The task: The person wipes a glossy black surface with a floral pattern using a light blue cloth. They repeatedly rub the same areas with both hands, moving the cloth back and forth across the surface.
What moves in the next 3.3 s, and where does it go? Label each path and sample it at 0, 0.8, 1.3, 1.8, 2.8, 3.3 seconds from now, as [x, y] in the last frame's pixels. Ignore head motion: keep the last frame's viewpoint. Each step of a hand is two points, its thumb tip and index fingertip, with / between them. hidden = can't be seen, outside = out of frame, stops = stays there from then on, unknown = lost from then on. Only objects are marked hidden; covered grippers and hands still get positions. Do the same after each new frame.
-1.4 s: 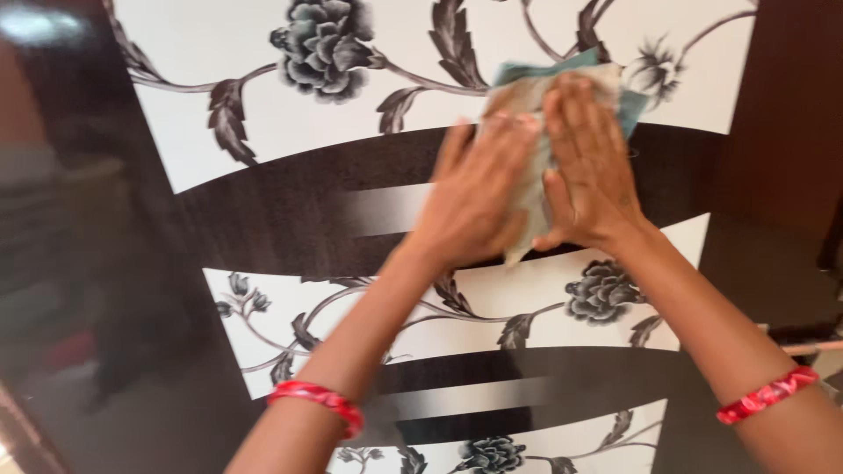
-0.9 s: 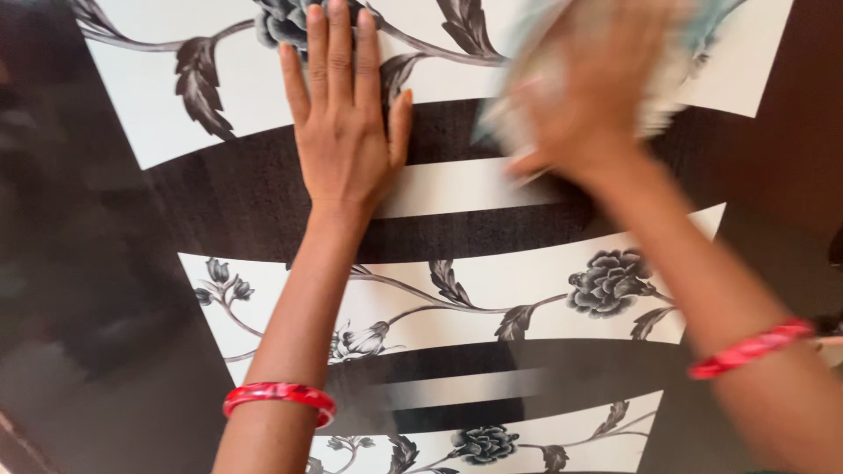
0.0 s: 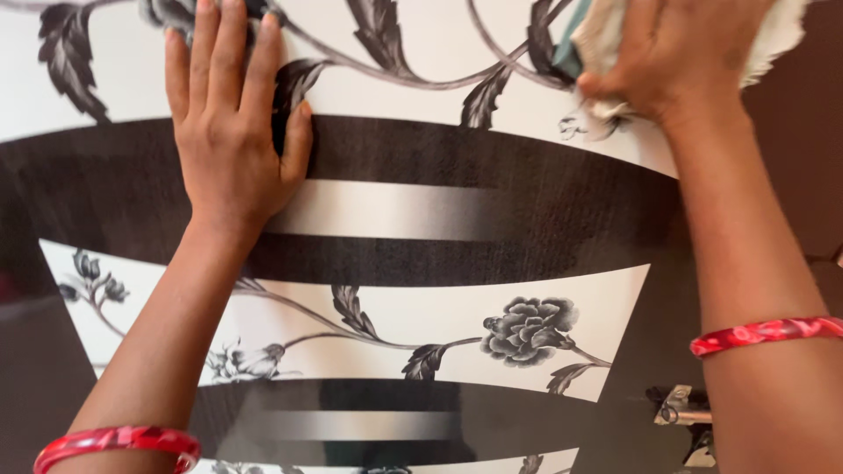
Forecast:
light blue and off-white cloth: [678, 39] [667, 125] [643, 164] [596, 72] outside [224, 35]
left hand: [296, 101]/[267, 23] [284, 100]/[257, 30] [285, 102]/[251, 28] [300, 102]/[241, 25] [281, 103]/[253, 33] [264, 113]/[178, 20]
right hand: [624, 48]/[654, 34] [606, 138]/[688, 75] [568, 207]/[647, 120] [495, 104]/outside [629, 53]/outside [243, 91]/outside

